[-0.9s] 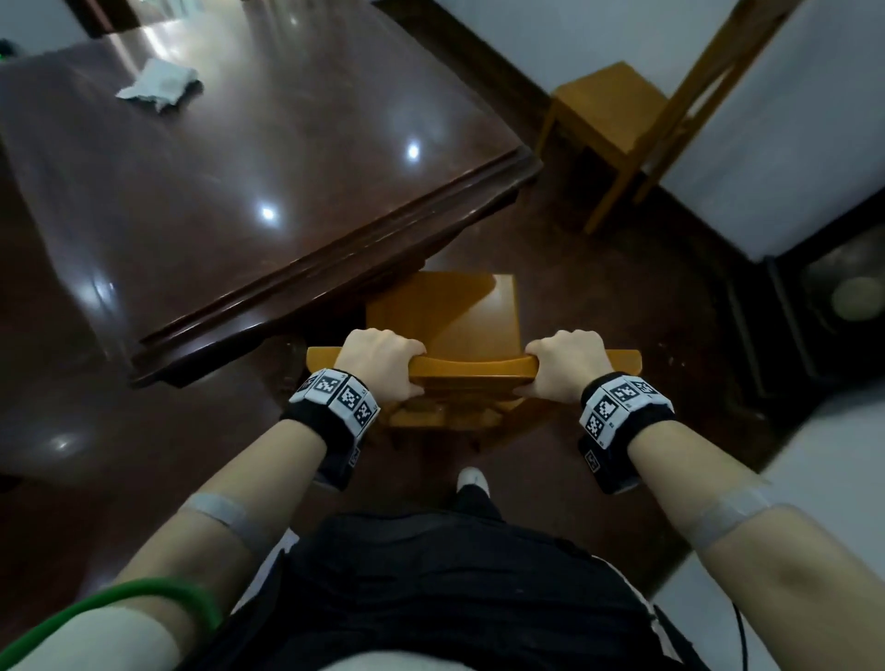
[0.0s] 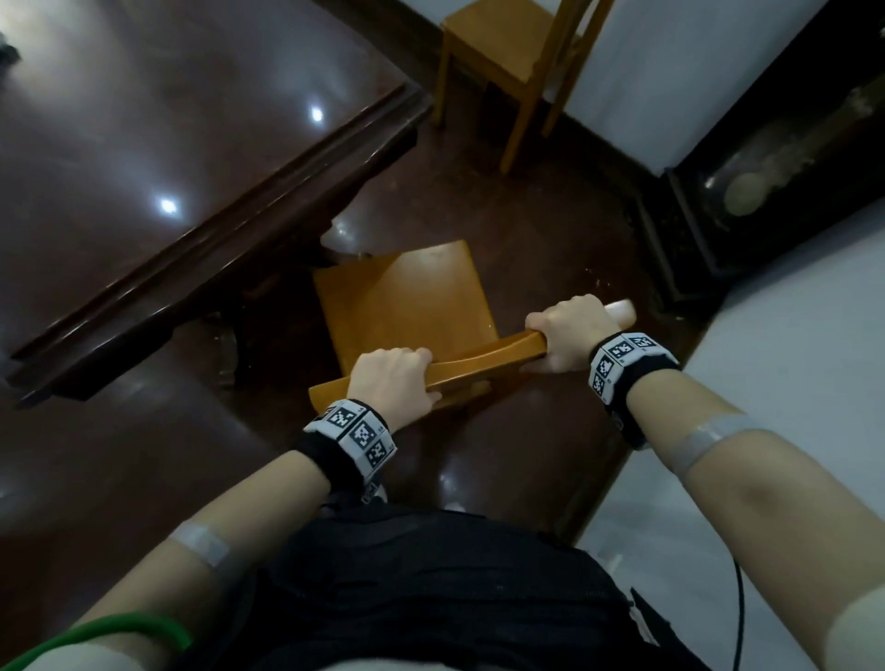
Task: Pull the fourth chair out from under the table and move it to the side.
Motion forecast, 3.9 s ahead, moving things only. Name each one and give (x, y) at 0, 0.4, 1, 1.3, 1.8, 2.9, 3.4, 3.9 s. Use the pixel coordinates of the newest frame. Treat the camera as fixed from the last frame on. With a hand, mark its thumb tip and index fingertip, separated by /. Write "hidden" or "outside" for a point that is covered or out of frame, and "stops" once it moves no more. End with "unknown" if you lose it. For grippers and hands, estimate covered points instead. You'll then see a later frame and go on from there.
light brown wooden chair: (426, 335) (453, 354) (540, 407) (590, 428) (652, 421) (686, 439) (705, 463) (701, 465)
left hand: (443, 382)/(424, 359) (446, 399)/(433, 356) (512, 441)/(512, 401) (555, 452)/(559, 417) (624, 446)/(623, 411) (642, 441)/(646, 411) (669, 489)/(665, 459) (673, 490)/(673, 457)
right hand: (518, 362)/(537, 337) (522, 390)/(550, 367) (592, 475)/(631, 469) (627, 503)/(670, 510) (701, 493)/(742, 497) (710, 502)/(751, 513) (762, 553)/(787, 550) (744, 546)/(790, 554)

